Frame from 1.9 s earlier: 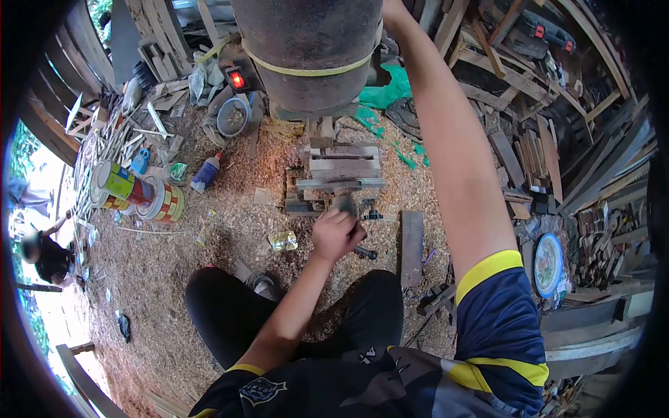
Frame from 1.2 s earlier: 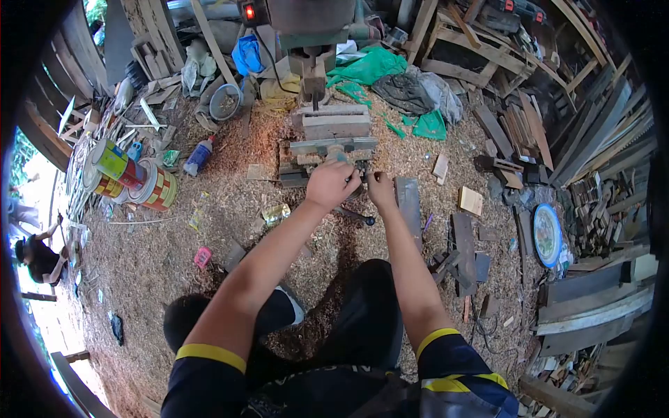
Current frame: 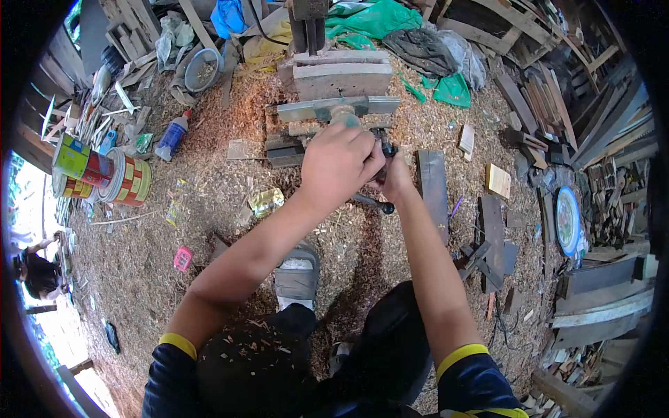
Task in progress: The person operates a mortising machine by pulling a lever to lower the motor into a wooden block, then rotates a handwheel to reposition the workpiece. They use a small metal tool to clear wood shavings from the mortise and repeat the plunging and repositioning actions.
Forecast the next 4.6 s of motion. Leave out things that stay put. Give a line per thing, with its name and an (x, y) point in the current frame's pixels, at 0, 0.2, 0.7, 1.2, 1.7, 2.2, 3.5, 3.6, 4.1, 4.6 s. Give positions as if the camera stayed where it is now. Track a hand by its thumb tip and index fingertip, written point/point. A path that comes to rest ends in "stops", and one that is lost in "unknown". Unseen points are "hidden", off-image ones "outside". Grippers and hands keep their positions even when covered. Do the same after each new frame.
right hand: (398, 142)/(371, 157) (403, 140)/(382, 155) (399, 142)/(374, 158) (398, 145)/(370, 150) (405, 143)/(370, 148) (397, 145)/(362, 144) (392, 143)/(385, 157) (384, 144)/(386, 158) (384, 147)/(384, 155) (383, 144)/(390, 150)

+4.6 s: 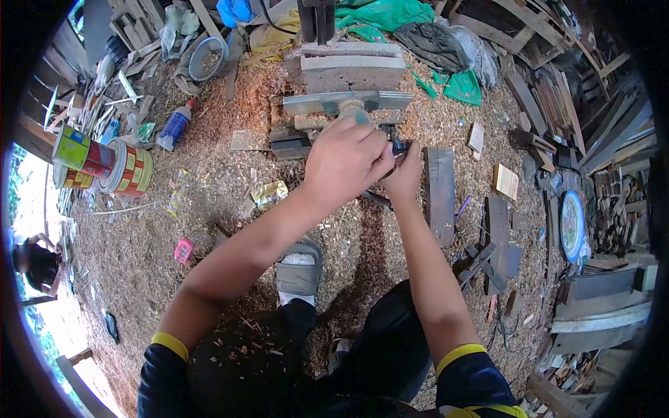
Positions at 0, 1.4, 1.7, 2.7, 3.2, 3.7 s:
dark metal handwheel: (369, 162) (390, 124) (386, 127) (379, 145) (380, 153) (377, 155)
left hand: (386, 148)/(372, 152) (426, 125)/(408, 127) (414, 125)/(400, 127) (407, 140)/(390, 148) (405, 142)/(389, 154) (403, 137)/(386, 148)
right hand: (392, 140)/(399, 146) (439, 65)/(440, 83) unknown

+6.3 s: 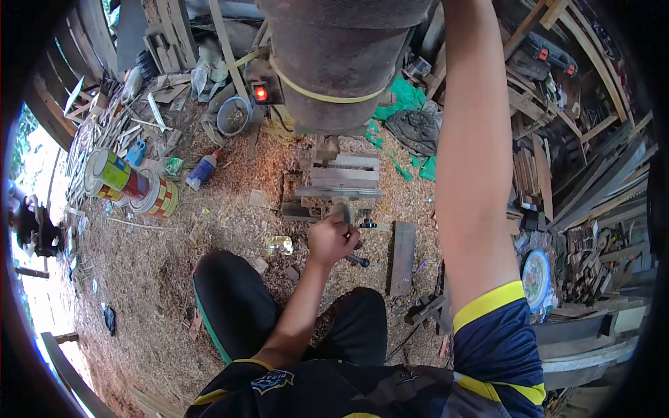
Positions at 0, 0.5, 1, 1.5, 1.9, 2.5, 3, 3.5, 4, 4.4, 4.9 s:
green lever with black grip: hidden (419, 35) (436, 38) (446, 63) (440, 177) (420, 221) (459, 292) (419, 258) (397, 217) (387, 215) (399, 234)
grey mortiser motor head: hidden (336, 54) (339, 42) (337, 49) (336, 56) (331, 65) (332, 84) (331, 82) (320, 83) (303, 88) (322, 66)

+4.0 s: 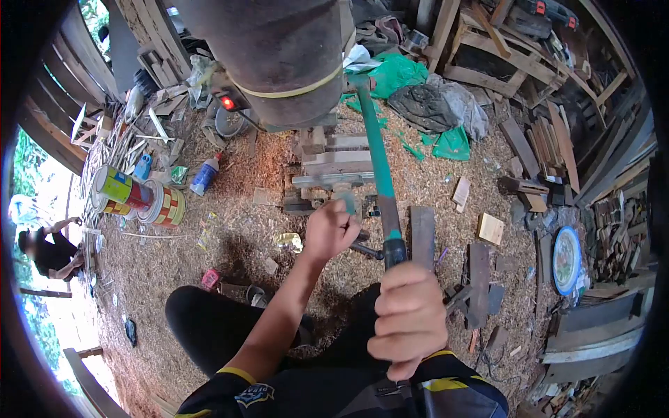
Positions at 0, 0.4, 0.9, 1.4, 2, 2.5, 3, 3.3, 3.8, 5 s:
green lever with black grip: (384, 188) (381, 191) (384, 210) hidden outside hidden hidden hidden hidden hidden
grey mortiser motor head: (280, 52) (270, 64) (279, 34) (266, 5) (299, 4) (307, 15) (307, 15) (307, 15) (307, 15) hidden
metal crank handle with ball knob: (364, 250) (364, 250) (364, 250) (364, 250) (364, 250) (364, 250) (364, 250) (349, 246) (352, 244) (373, 252)
right hand: (389, 380)/(376, 339) (386, 351)/(369, 326) (377, 354)/(373, 335) unknown

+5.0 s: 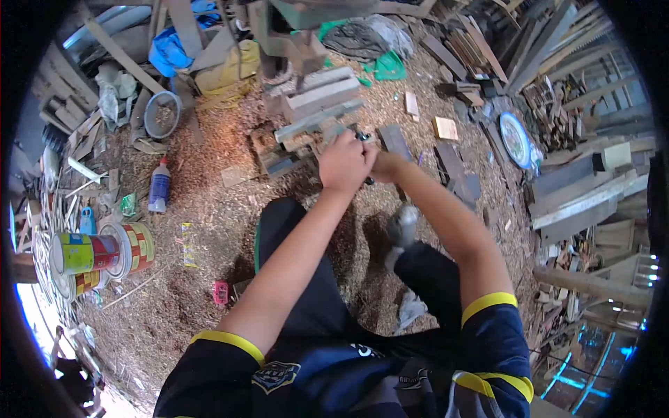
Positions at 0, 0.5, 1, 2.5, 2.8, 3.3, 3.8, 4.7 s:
left hand: (367, 145)/(359, 152) (367, 144)/(358, 152) (368, 159)/(357, 153) (358, 162)/(352, 155) stops
right hand: (360, 171)/(359, 164) (376, 172)/(381, 167) (350, 180)/(349, 184) (351, 184)/(361, 185) (351, 181)/(365, 185) (351, 182)/(368, 185) stops

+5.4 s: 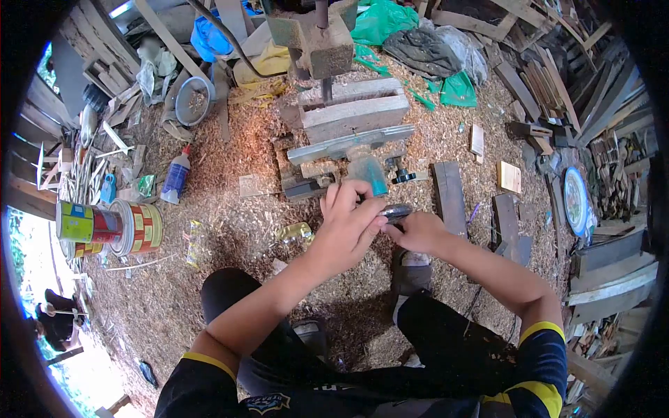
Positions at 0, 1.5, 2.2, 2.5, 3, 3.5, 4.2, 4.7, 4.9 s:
dark metal handwheel: (382, 213) (381, 213) (385, 213) (385, 212) (394, 201) (391, 202) (392, 200) (398, 203) (392, 205)
metal crank handle with ball knob: (393, 227) (393, 226) (396, 226) (397, 226) (407, 227) (407, 227) (407, 227) hidden hidden
left hand: (381, 221)/(381, 207) (381, 220)/(379, 207) (382, 220)/(380, 206) (383, 219)/(383, 207) (418, 195)/(414, 187) (418, 189)/(405, 195) (414, 188)/(403, 195) stops
right hand: (383, 230)/(408, 236) (385, 230)/(407, 236) (390, 226)/(406, 233) (394, 225)/(407, 233) (428, 161)/(432, 173) (459, 84)/(453, 103) outside unknown

